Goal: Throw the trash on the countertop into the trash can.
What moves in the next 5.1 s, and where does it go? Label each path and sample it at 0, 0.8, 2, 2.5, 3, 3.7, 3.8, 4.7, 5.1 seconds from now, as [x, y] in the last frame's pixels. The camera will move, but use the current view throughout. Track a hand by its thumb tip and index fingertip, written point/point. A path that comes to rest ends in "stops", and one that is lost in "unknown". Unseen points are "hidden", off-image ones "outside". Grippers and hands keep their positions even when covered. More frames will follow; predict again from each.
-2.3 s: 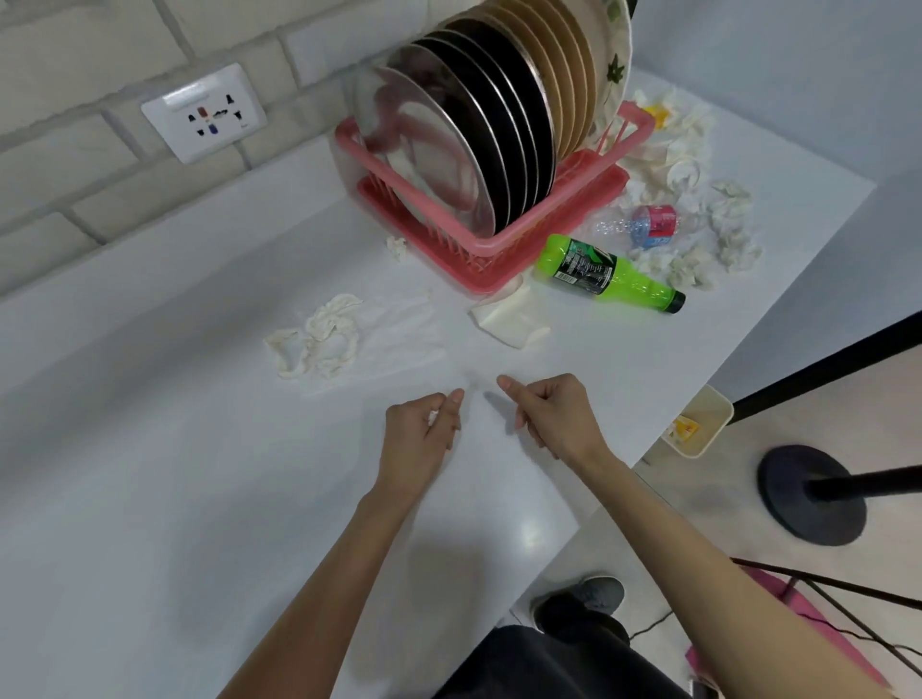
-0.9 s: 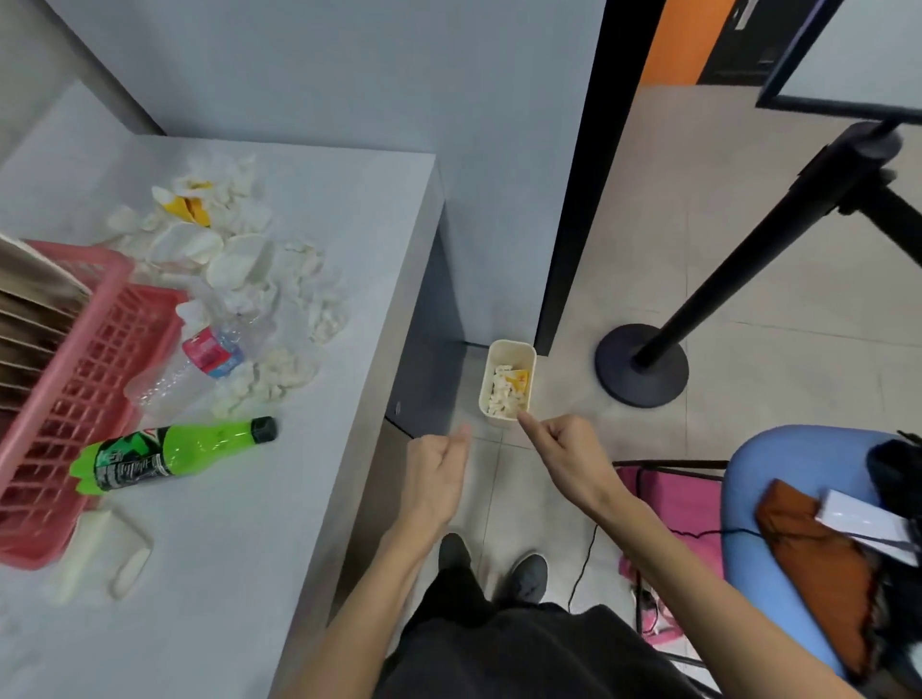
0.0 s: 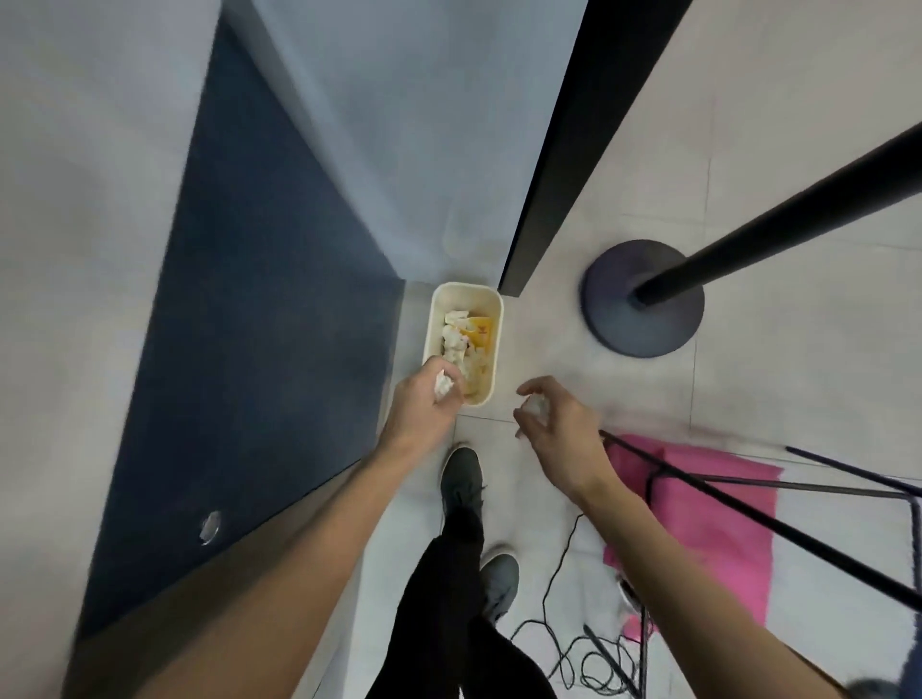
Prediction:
crumpled white tissue: [534, 409] [504, 373] hidden hidden hidden hidden hidden hidden hidden
left hand: [455, 388]/[459, 385] [464, 382]/[458, 356] [448, 559]/[467, 549] outside unknown
right hand: [524, 414]/[517, 397] [489, 378]/[490, 377] [505, 577]/[499, 548] outside unknown

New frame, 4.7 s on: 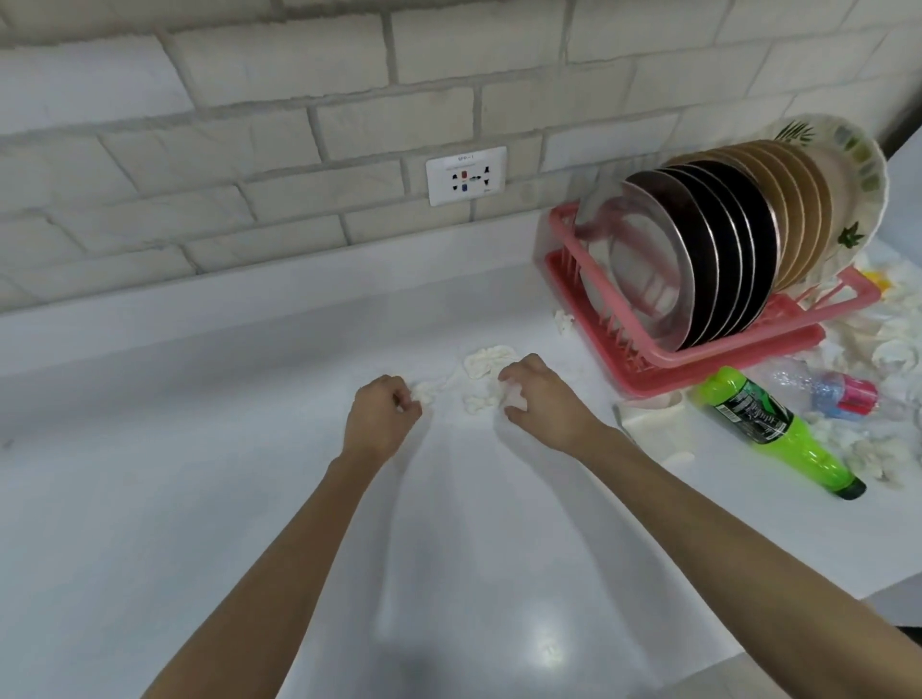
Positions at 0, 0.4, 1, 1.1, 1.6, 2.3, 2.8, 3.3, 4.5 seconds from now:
twisted white tissue: [424, 392] [391, 426] [407, 438] [395, 438] [406, 443] [404, 452] [443, 459] hidden hidden
large crumpled white tissue: [488, 375] [478, 385] [478, 375] [480, 374] [510, 363] [522, 434] [548, 470] hidden hidden
left hand: [410, 406]/[405, 410] [384, 428]/[397, 419] [389, 446]/[397, 436] [384, 447]/[404, 432] [384, 433]/[407, 439] [428, 446]/[440, 457] [477, 442]/[445, 492] [754, 530]/[705, 554] outside
right hand: [510, 410]/[501, 380] [496, 392]/[485, 370] [482, 386]/[489, 365] [482, 385]/[492, 360] [491, 333]/[518, 356] [484, 445]/[507, 452] [517, 480]/[534, 492] [758, 560]/[838, 625] outside

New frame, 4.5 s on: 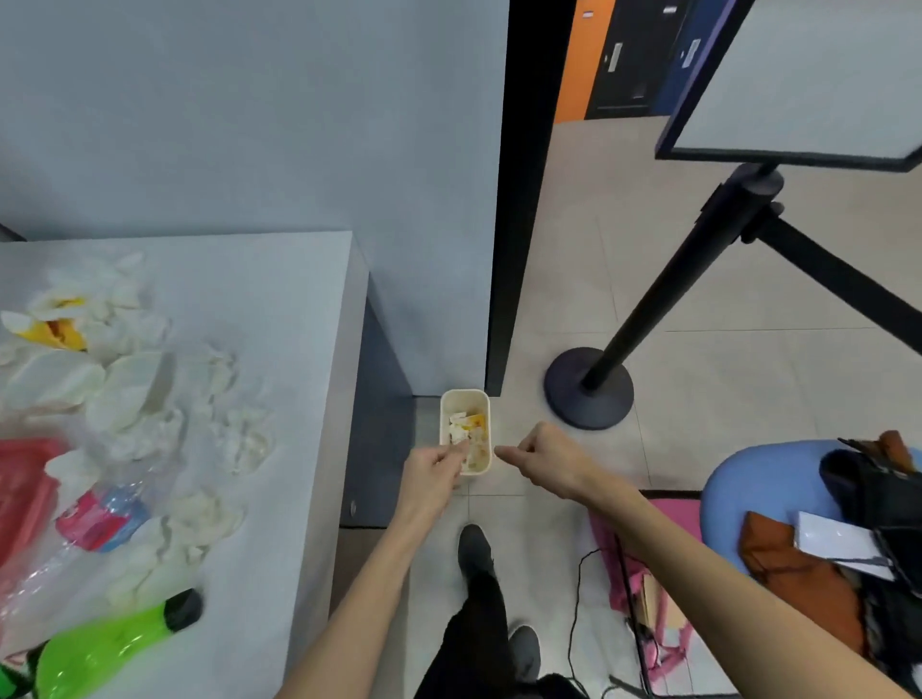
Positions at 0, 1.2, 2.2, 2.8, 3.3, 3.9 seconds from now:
left hand: [466, 442]/[463, 475] [470, 442]/[464, 437] [454, 459]/[455, 447] [458, 480]/[459, 465] [421, 464]/[410, 426] outside
right hand: [497, 447]/[537, 471] [497, 446]/[496, 448] [467, 425]/[472, 428] [485, 462]/[482, 445] [443, 467]/[426, 417] outside

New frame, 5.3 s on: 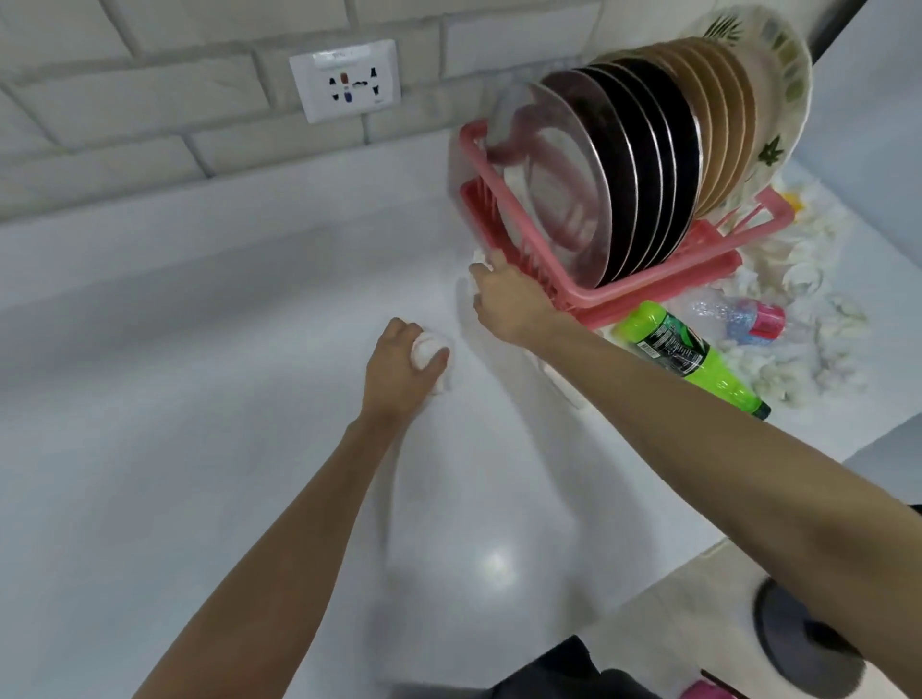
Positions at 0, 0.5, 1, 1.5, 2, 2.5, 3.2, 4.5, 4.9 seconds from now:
clear plastic wrapper: [429, 355] [408, 340] [399, 335] [393, 323] [403, 354] [414, 388] hidden [815, 519] [738, 529]
small white tissue scrap: [480, 261] [462, 252] hidden hidden hidden hidden hidden hidden [788, 575]
left hand: [442, 348]/[429, 349] [405, 344]/[419, 342] [410, 324]/[413, 344] [389, 327]/[402, 317] [409, 318]/[400, 368] [433, 361]/[409, 401] [748, 525]/[736, 570] [826, 539]/[825, 520] [736, 533]/[747, 529]
right hand: [487, 296]/[482, 277] [484, 280]/[468, 263] [443, 311]/[474, 340] [443, 323]/[471, 362] [450, 349]/[483, 358] [469, 387]/[503, 431] [796, 559]/[837, 639] [868, 568]/[855, 564] [783, 574]/[774, 564]

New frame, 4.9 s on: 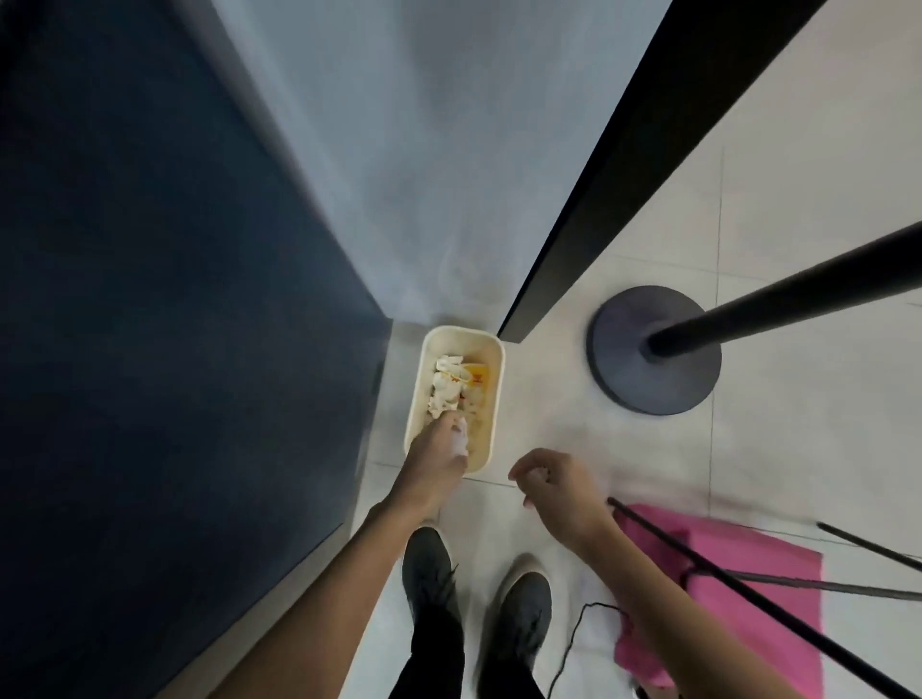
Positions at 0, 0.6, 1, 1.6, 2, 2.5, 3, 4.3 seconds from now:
left hand: [458, 452]/[469, 422] [461, 426]/[454, 414] [457, 426]/[459, 426] [461, 484]/[477, 471] [480, 625]/[497, 595] outside unknown
right hand: [532, 479]/[511, 482] [505, 421]/[495, 425] [506, 360]/[500, 363] [537, 453]/[514, 448] [569, 631]/[531, 582] outside unknown

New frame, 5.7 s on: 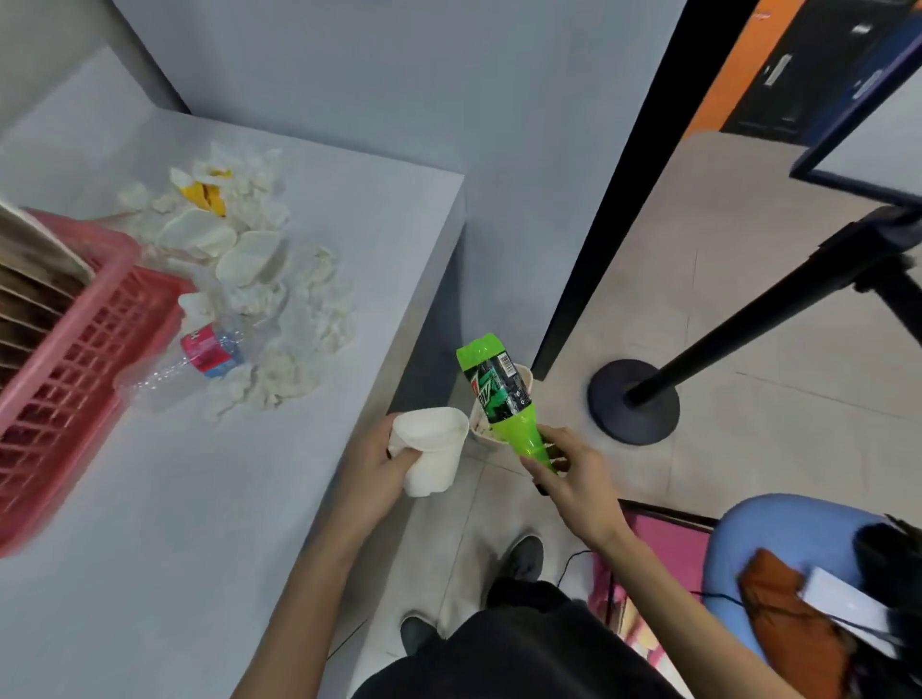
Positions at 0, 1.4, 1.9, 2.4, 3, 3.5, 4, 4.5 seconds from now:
crushed white paper cup: [429, 448] [474, 418] [499, 375] [499, 385] [499, 428] [503, 420] stops
green soda bottle: [504, 399] [505, 400] [488, 413] [493, 403] stops
left hand: [421, 441]/[429, 418] [469, 413]/[471, 404] [495, 373]/[499, 359] [499, 385]/[506, 375] [490, 389]/[496, 381] [492, 391]/[501, 389] [498, 403]/[511, 403] [502, 415]/[516, 399]
right hand: [522, 458]/[527, 429] [503, 413]/[514, 407] [490, 419]/[493, 421] [509, 388]/[511, 375] [503, 416]/[498, 418] [519, 401]/[511, 401] [545, 406]/[530, 407] [554, 418]/[541, 416]

